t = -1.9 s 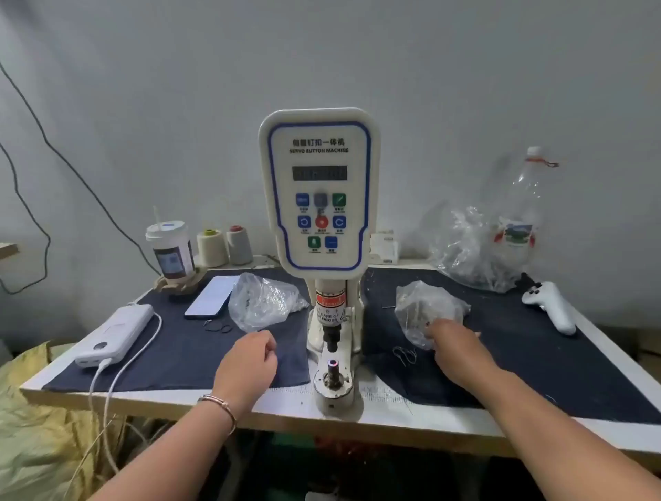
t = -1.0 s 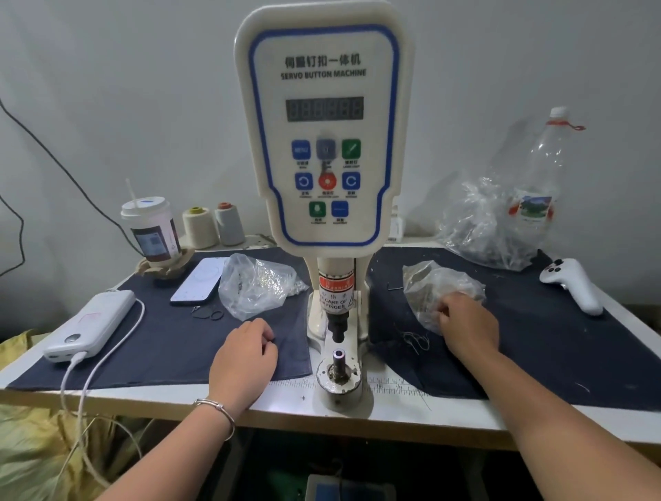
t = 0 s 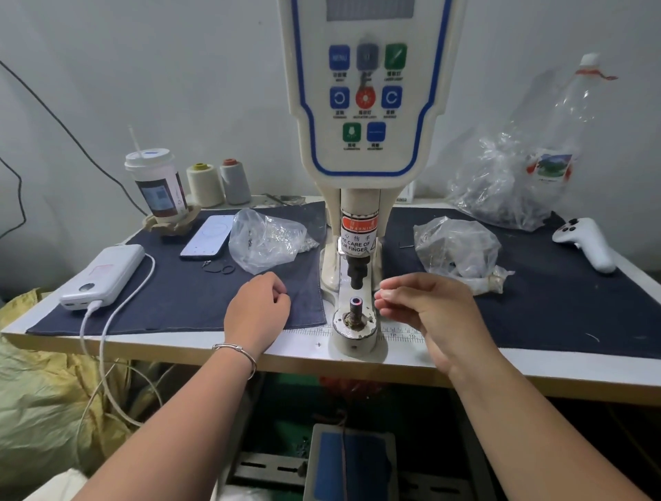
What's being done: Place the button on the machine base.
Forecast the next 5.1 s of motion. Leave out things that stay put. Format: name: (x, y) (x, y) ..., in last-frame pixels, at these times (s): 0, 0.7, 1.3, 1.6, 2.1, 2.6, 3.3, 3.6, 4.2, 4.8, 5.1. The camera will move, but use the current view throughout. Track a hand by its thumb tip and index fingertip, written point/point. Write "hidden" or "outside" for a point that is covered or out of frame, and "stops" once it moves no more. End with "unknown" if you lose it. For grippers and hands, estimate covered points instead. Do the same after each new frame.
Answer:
small metal button cap: (379, 293) (360, 288) (355, 286) hidden hidden hidden hidden hidden hidden hidden hidden
small metal button tack: hidden hidden hidden hidden hidden hidden hidden hidden (281, 271) (361, 333) (369, 320)
left hand: (277, 290)/(283, 292) (277, 290)/(283, 292) (260, 271)/(267, 271) (244, 234)/(258, 232) (264, 244)/(262, 249) (248, 240)/(243, 242) (235, 242)/(236, 241) (236, 238)/(236, 241) (287, 271)/(276, 281) (358, 344)/(362, 344) (361, 323)/(367, 329)
right hand: (382, 296)/(380, 288) (360, 290)/(364, 281) (380, 288)/(371, 278) (400, 268)/(368, 273) (449, 305)/(437, 304) (444, 310)/(434, 310) (444, 309)/(433, 311) (444, 308)/(434, 311) (417, 299)/(419, 295) (361, 335)/(356, 331) (367, 316)/(365, 318)

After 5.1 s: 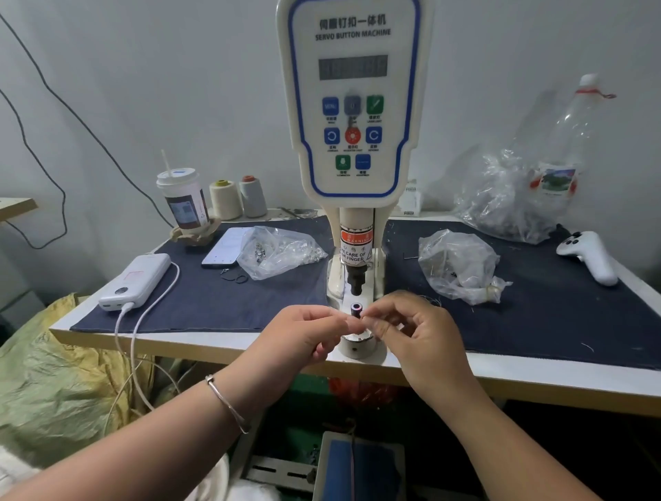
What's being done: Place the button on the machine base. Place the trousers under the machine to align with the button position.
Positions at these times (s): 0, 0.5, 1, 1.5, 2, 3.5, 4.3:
cream trousers: (201, 486) (201, 486) (201, 486) (201, 486) outside outside outside
small metal button tack: (362, 321) (356, 304) stops
left hand: (357, 325)/(364, 331) (302, 334)/(316, 337) (304, 331)/(320, 331) (223, 328)/(231, 335) outside outside/(255, 500) outside
right hand: (363, 319)/(360, 320) (356, 302)/(359, 302) (355, 303)/(355, 302) (345, 332)/(341, 332) outside outside outside

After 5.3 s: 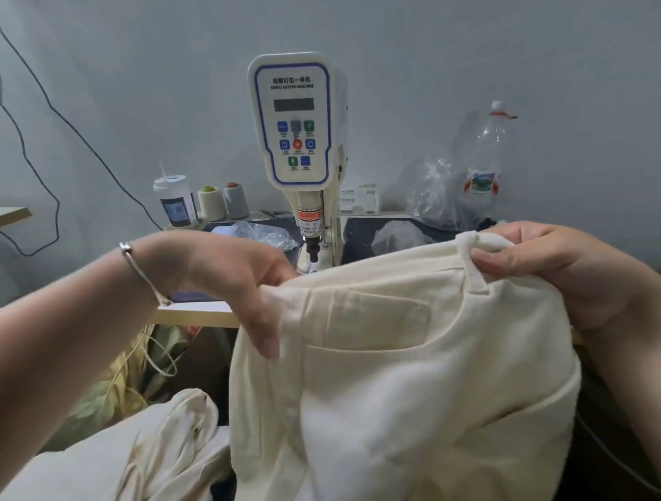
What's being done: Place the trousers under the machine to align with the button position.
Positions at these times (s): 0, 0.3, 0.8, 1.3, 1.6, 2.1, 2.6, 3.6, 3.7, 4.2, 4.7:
cream trousers: (403, 377) (370, 364) (367, 388) (353, 394) (339, 375) (333, 328) (338, 323) (338, 327) (339, 330) stops
left hand: (263, 355)/(297, 347) (256, 306)/(310, 284) (293, 324)/(316, 314) (296, 342)/(299, 343) (290, 321)/(299, 332) (294, 272)/(285, 280) (296, 270)/(304, 268) (291, 274)/(299, 264) stops
right hand: (481, 266)/(445, 276) (469, 239)/(431, 249) (424, 340)/(392, 317) (382, 317)/(368, 318) (360, 307)/(352, 312) (345, 266)/(341, 272) (356, 256)/(359, 255) (353, 270)/(362, 268) (354, 271)/(363, 268) stops

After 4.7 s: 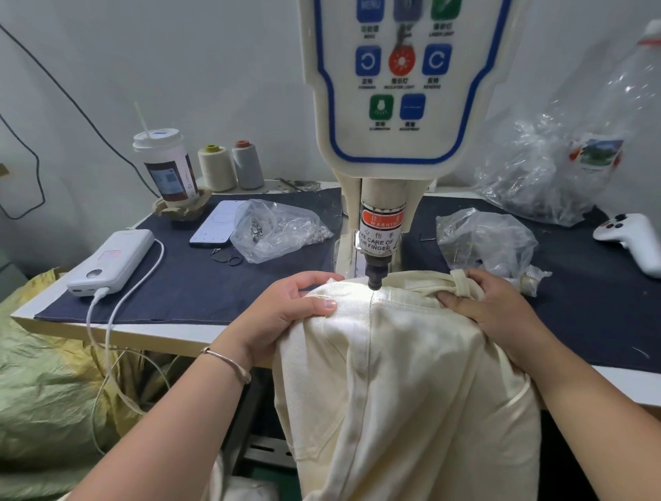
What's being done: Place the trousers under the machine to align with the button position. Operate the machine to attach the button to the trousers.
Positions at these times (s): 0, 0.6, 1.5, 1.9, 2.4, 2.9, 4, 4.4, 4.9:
cream trousers: (407, 393) (407, 394) (403, 395) (403, 387) (405, 394) (410, 421) outside (399, 480) (403, 498)
small metal button cap: hidden hidden hidden hidden (373, 299) (330, 325) hidden hidden hidden
left hand: (336, 306)/(346, 280) (330, 303)/(339, 281) (331, 308)/(330, 291) (330, 307)/(330, 292) (332, 309)/(329, 292) (287, 329)/(311, 302) (306, 412)/(324, 413) (364, 423)/(370, 396) (388, 356)/(380, 372)
right hand: (436, 292)/(441, 287) (436, 293)/(440, 286) (438, 294)/(441, 285) (436, 295)/(442, 288) (435, 297)/(441, 289) (444, 318)/(419, 327) (410, 321)/(410, 337) (408, 313)/(414, 345) (412, 367)/(419, 343)

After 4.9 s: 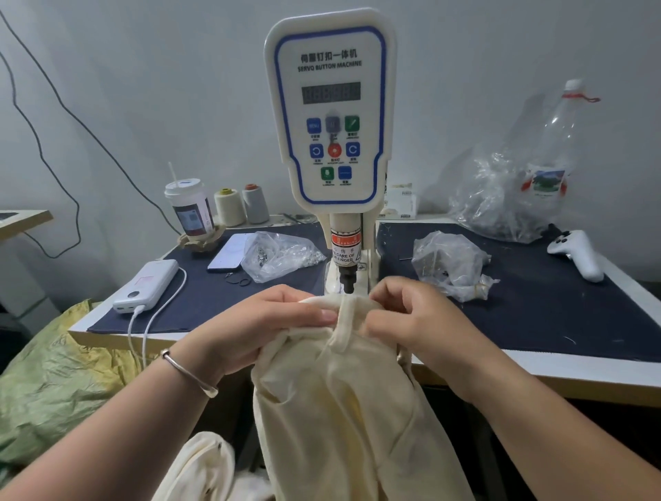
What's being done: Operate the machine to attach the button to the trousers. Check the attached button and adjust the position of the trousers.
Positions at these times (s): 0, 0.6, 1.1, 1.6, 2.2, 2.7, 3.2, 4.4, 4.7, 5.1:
cream trousers: (349, 411) (348, 437) (354, 423) (350, 416) (297, 377) (289, 378) (292, 387) stops
left hand: (337, 321)/(340, 340) (340, 346)/(358, 335) (328, 371)/(363, 339) (337, 336)/(346, 339) (286, 320)/(276, 331) (278, 318)/(271, 320) (278, 318)/(271, 321) (277, 314)/(268, 321) stops
right hand: (351, 327)/(365, 319) (358, 335)/(364, 321) (383, 346)/(362, 320) (360, 342)/(359, 325) (451, 272)/(442, 276) (439, 272)/(440, 273) (447, 270)/(449, 271) (439, 280)/(437, 277) (438, 275)/(434, 276) (441, 275)/(436, 282)

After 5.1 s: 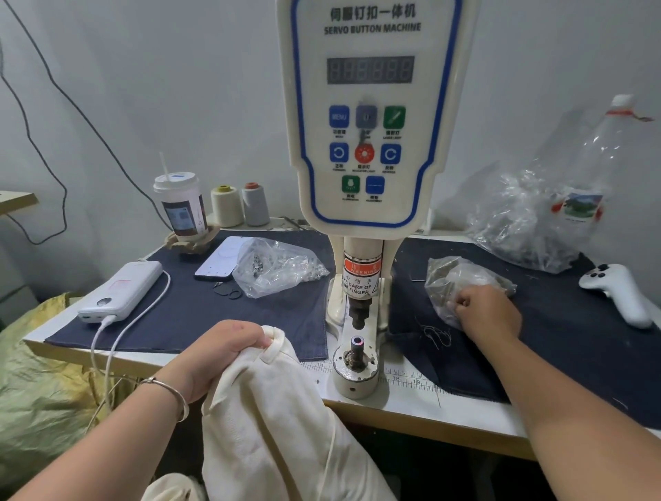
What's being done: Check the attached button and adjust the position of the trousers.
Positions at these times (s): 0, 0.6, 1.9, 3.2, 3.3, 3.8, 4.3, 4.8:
cream trousers: (281, 434) (285, 441) (288, 445) (246, 387) (246, 387) (244, 386) (248, 400) (272, 437)
small metal button cap: hidden (403, 318) (356, 329) hidden hidden hidden hidden hidden
small metal button tack: hidden hidden hidden hidden hidden hidden (247, 264) (439, 367)
left hand: (269, 343)/(254, 346) (270, 346)/(259, 346) (269, 343)/(249, 347) (245, 331)/(252, 338) (243, 330)/(252, 337) (242, 330)/(243, 339) (246, 330)/(255, 336) (264, 333)/(262, 350)
right hand: (461, 305)/(456, 314) (404, 317)/(400, 323) (376, 331)/(349, 330) (259, 271)/(265, 267) (262, 273)/(267, 270) (262, 270)/(265, 266) (256, 264)/(248, 263) (445, 378)/(434, 370)

